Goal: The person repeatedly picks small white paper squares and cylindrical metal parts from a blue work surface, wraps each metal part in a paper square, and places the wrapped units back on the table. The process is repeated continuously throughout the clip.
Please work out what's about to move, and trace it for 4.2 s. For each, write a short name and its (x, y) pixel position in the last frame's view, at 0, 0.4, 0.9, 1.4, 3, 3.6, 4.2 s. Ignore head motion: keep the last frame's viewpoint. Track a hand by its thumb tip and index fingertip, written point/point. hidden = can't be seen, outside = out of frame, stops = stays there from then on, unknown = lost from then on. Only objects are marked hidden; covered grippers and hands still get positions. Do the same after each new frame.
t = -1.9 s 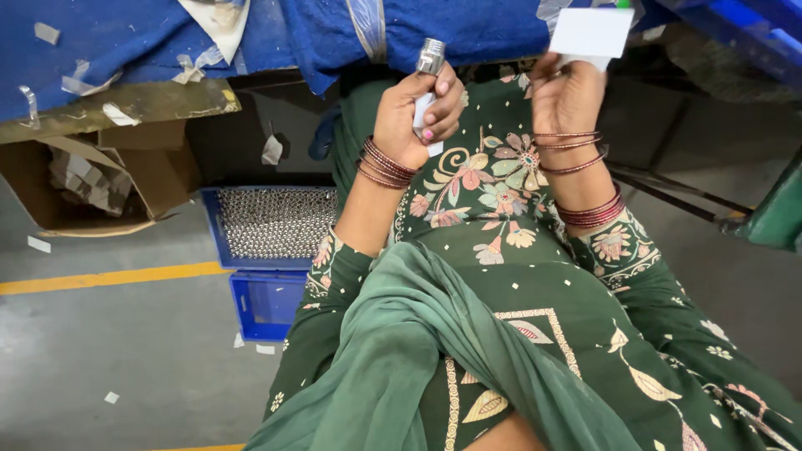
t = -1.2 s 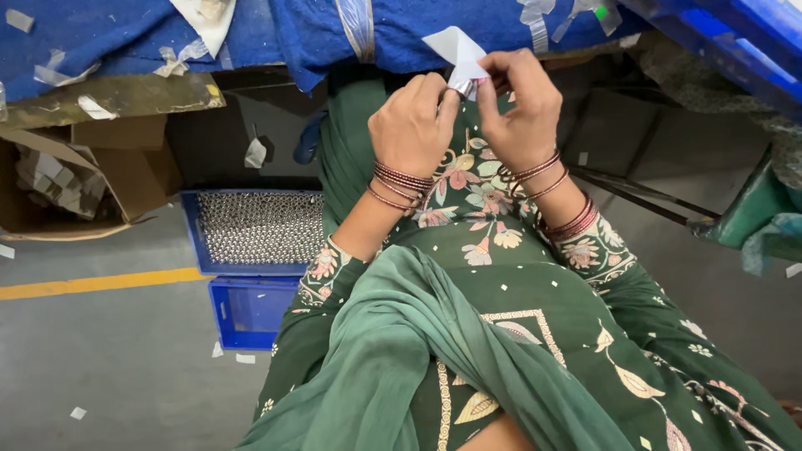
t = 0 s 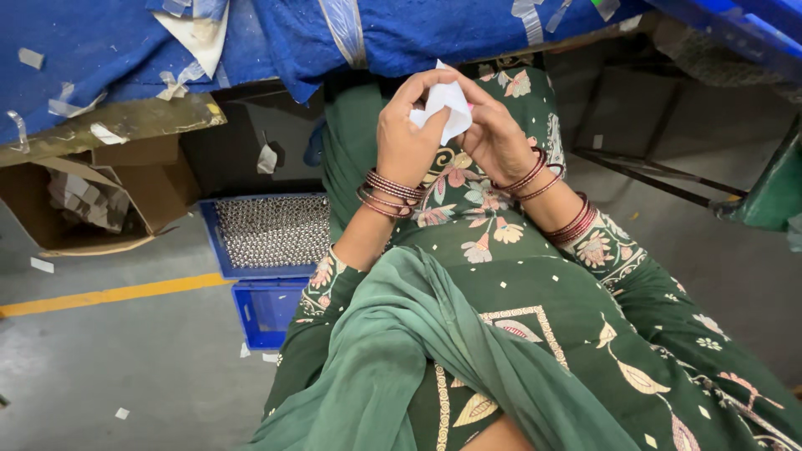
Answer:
white paper square: (446, 106) (474, 103) (454, 77) (457, 78) hidden hidden hidden
white paper square: hidden (447, 151) (432, 121) (428, 123) (376, 121) (439, 88) (445, 69)
left hand: (444, 107)/(448, 74) (493, 150)/(484, 96) (451, 94)/(453, 83) (457, 96)/(452, 88) (394, 92)/(405, 78) (403, 57)/(416, 17) (444, 74)/(437, 72)
right hand: (470, 106)/(446, 72) (473, 96)/(463, 71) (467, 103)/(459, 64) (475, 98)/(465, 69) outside (451, 89)/(450, 80) (464, 76)/(481, 37)

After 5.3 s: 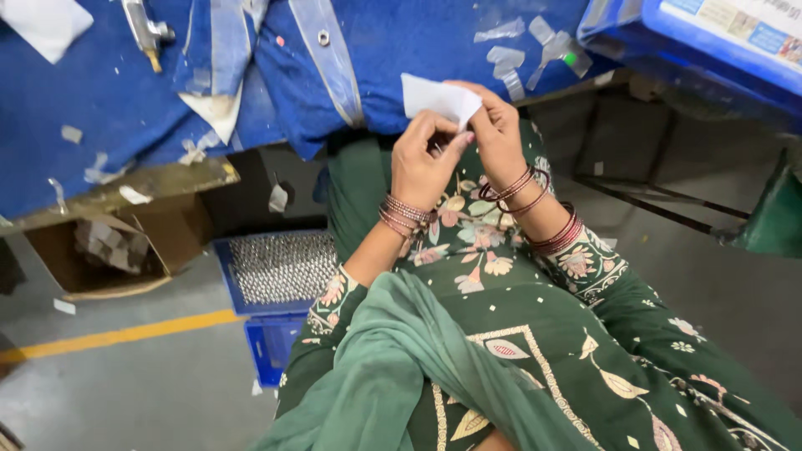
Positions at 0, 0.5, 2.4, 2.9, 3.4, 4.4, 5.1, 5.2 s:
white paper square: (440, 99) (473, 90) (554, 49) (473, 74) (433, 106) (450, 136) (437, 163) (442, 159)
cylindrical metal part: hidden outside (434, 127) (441, 128) (448, 129) hidden hidden hidden
left hand: (465, 130)/(451, 129) outside (432, 136)/(438, 156) (438, 134)/(442, 151) (441, 140)/(437, 145) (439, 148)/(431, 129) (444, 166)/(442, 152) (439, 166)/(435, 147)
right hand: (469, 94)/(455, 74) (484, 99)/(464, 73) (567, 41)/(562, 38) (486, 67)/(485, 54) (467, 121)/(446, 94) (433, 184)/(408, 167) (455, 149)/(434, 132) (458, 148)/(440, 129)

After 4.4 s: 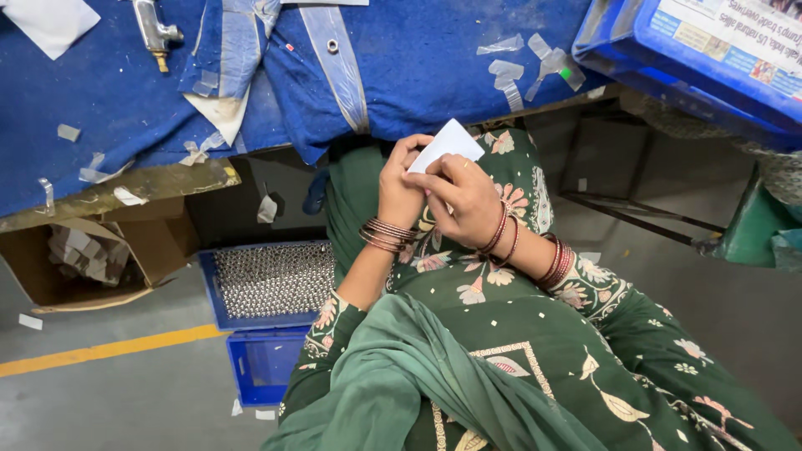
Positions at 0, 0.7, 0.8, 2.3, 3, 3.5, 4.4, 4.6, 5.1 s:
white paper square: (446, 148) (432, 173) (438, 169) (451, 169) (440, 171) hidden hidden hidden hidden
white paper square: hidden hidden hidden hidden hidden hidden outside outside (448, 80)
left hand: (434, 160)/(426, 141) (441, 176)/(439, 162) (436, 176)/(432, 157) (435, 180)/(436, 171) (434, 170)/(429, 140) (422, 175)/(429, 164) (427, 167)/(435, 161) (431, 115)/(433, 101) (438, 68)/(426, 22)
right hand: (430, 193)/(406, 176) (451, 160)/(429, 144) (453, 159)/(435, 141) (456, 168)/(446, 146) (447, 162)/(435, 148) outside outside outside (464, 104)/(470, 89)

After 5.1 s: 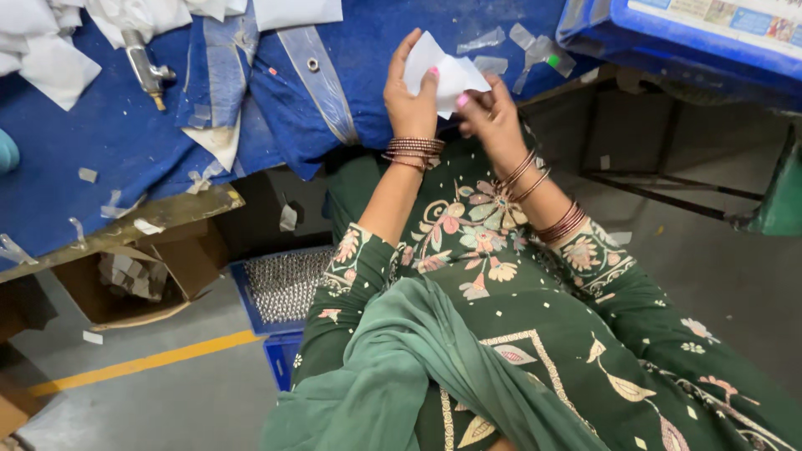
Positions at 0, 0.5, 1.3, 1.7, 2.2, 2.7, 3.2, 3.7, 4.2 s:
white paper square: (445, 75) (427, 111) (405, 82) (412, 108) (455, 46) (460, 65) (455, 69) (470, 53) (480, 40)
white paper square: hidden (384, 93) (420, 157) (431, 161) (411, 90) (412, 79) (412, 70) (422, 100) (432, 131)
cylindrical metal part: hidden hidden hidden hidden hidden outside (437, 46) (433, 62) (429, 79)
left hand: (433, 65)/(414, 21) (382, 107)/(375, 78) (424, 105)/(429, 98) (434, 119)/(438, 117) (427, 74)/(435, 57) outside (424, 55)/(423, 39) (450, 28)/outside (431, 89)/(461, 84)
right hand: (464, 97)/(469, 80) (460, 100)/(456, 94) (436, 120)/(438, 106) (443, 116)/(431, 96) (466, 84)/(452, 67) (448, 111)/(442, 87) (449, 104)/(457, 51) (464, 92)/(476, 39) (479, 66)/(479, 57)

